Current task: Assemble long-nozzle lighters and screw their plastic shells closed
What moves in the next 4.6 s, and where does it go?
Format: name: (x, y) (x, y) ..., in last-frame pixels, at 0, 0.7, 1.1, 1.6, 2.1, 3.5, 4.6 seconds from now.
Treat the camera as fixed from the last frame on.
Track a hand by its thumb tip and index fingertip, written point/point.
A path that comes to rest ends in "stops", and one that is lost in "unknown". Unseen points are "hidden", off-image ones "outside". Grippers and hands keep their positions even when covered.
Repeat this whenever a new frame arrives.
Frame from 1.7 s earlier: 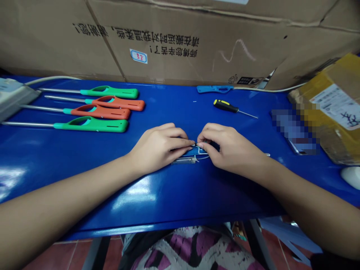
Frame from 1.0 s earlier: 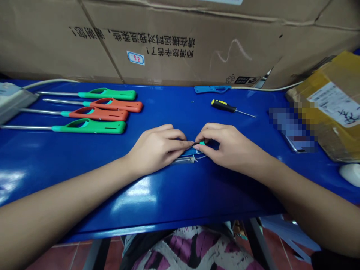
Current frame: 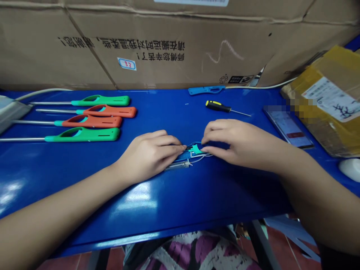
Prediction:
clear lighter fuel tank: (178, 165) (178, 165) (178, 165) (178, 165) (178, 165) (178, 165) (169, 153)
left hand: (180, 154)/(187, 150) (182, 158)/(190, 152) (183, 154)/(186, 143) (184, 151)/(188, 148) (184, 152)/(187, 149) (183, 149)/(187, 146) (169, 157)/(169, 154)
right hand: (205, 148)/(204, 149) (193, 147)/(195, 143) (194, 153)/(195, 140) (195, 152)/(196, 148) (192, 149)/(191, 150) (190, 150)/(192, 142) (212, 157)/(214, 159)

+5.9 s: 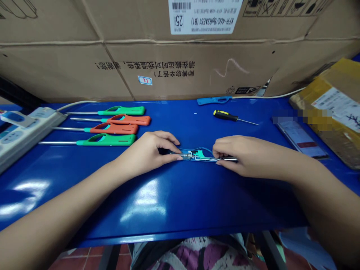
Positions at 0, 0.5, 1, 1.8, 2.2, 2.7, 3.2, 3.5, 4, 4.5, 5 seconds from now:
clear lighter fuel tank: (181, 156) (181, 156) (186, 157) (188, 160) (189, 159) (187, 159) (185, 161) (189, 157) (191, 161) (186, 159) (185, 161)
left hand: (182, 158)/(184, 154) (182, 158)/(185, 156) (180, 159)/(186, 157) (185, 164)/(186, 160) (184, 163)/(187, 160) (182, 158)/(190, 157) (182, 161)/(184, 159) (182, 161)/(186, 156) (184, 164)/(192, 159) (180, 166)/(187, 156) (181, 165)/(188, 157)
right hand: (220, 162)/(222, 164) (220, 161)/(223, 164) (221, 161)/(225, 164) (218, 160)/(222, 161) (218, 160)/(222, 161) (219, 161)/(223, 163) (219, 163)/(222, 163) (204, 164)/(204, 155) (195, 166)/(197, 163) stops

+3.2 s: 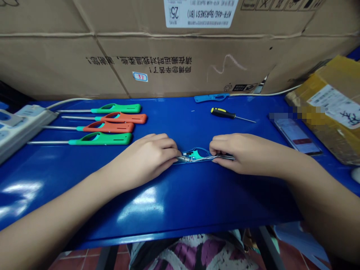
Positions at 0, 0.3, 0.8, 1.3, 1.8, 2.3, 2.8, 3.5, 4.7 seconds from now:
open blue long-nozzle lighter body: (196, 155) (197, 155) (201, 158) (202, 158) (201, 158) (202, 156) (200, 156) (195, 152) (191, 147)
clear lighter fuel tank: (182, 159) (187, 155) (188, 159) (183, 157) (182, 159) (182, 157) (183, 158) hidden (179, 150)
left hand: (179, 159)/(182, 158) (179, 160)/(183, 155) (181, 163)/(190, 158) (177, 164)/(184, 155) (179, 164)/(185, 156) (181, 161)/(184, 156) (184, 159)/(189, 153) (182, 157)/(188, 154) (179, 153)/(184, 145)
right hand: (216, 161)/(219, 161) (201, 162)/(201, 153) (192, 164)/(195, 161) (194, 164)/(198, 160) (193, 166)/(195, 160) (194, 162)/(191, 155) (196, 165)/(191, 152) (224, 158)/(226, 159) (220, 146)/(221, 154)

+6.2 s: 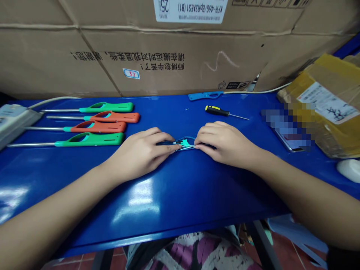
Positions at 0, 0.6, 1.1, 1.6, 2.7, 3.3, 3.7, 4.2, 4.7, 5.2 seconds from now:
right hand: (197, 145)/(197, 147) (197, 148)/(198, 150) (198, 147)/(198, 149) (198, 144)/(197, 147) (199, 141)/(198, 143) (200, 142)/(198, 144) (201, 148)/(202, 149) (199, 144)/(197, 142) (195, 163)/(183, 152) (195, 164)/(184, 153)

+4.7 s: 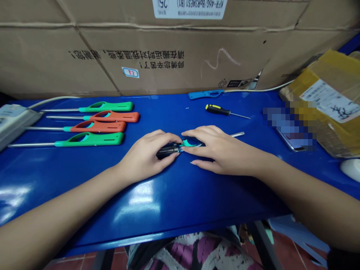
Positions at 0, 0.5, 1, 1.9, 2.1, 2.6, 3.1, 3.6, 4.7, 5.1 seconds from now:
open blue long-nozzle lighter body: (187, 144) (187, 144) (186, 145) (186, 145) (186, 145) (186, 144) (187, 145) (187, 145) (194, 147) (191, 148)
left hand: (177, 152)/(181, 144) (171, 149)/(180, 142) (172, 150)/(181, 143) (171, 150)/(181, 143) (171, 150)/(181, 143) (171, 150)/(181, 142) (171, 150)/(181, 142) (174, 155)/(186, 152) (177, 154)/(191, 147) (172, 146)/(175, 140)
right hand: (196, 163)/(184, 151) (196, 164)/(185, 152) (195, 162)/(183, 154) (195, 157)/(186, 153) (194, 158)/(185, 153) (194, 156)/(186, 152) (195, 155)/(189, 153) (204, 141)/(198, 141) (217, 114)/(216, 103) (213, 97)/(211, 92)

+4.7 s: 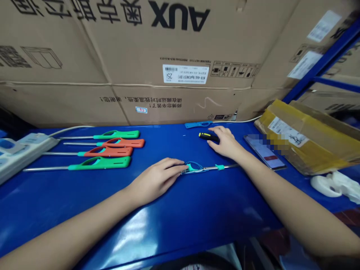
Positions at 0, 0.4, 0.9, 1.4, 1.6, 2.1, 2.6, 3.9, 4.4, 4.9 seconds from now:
blue plastic shell half: (199, 124) (197, 125) (194, 117) (180, 156) (184, 154) (187, 154) (187, 161) (186, 171) stops
left hand: (178, 175)/(189, 168) (173, 168)/(176, 163) (175, 165)/(177, 163) (169, 148)/(165, 165) (168, 147)/(166, 161) (170, 158)/(171, 148) (168, 174)/(173, 159) (169, 182)/(173, 172) stops
right hand: (209, 141)/(207, 132) (205, 127)/(203, 123) (200, 123)/(199, 122) (193, 160)/(195, 157) (193, 160)/(192, 141) (204, 159)/(200, 150) (206, 164)/(204, 158) (206, 173)/(210, 171) (212, 174)/(213, 174) (211, 173)/(209, 174)

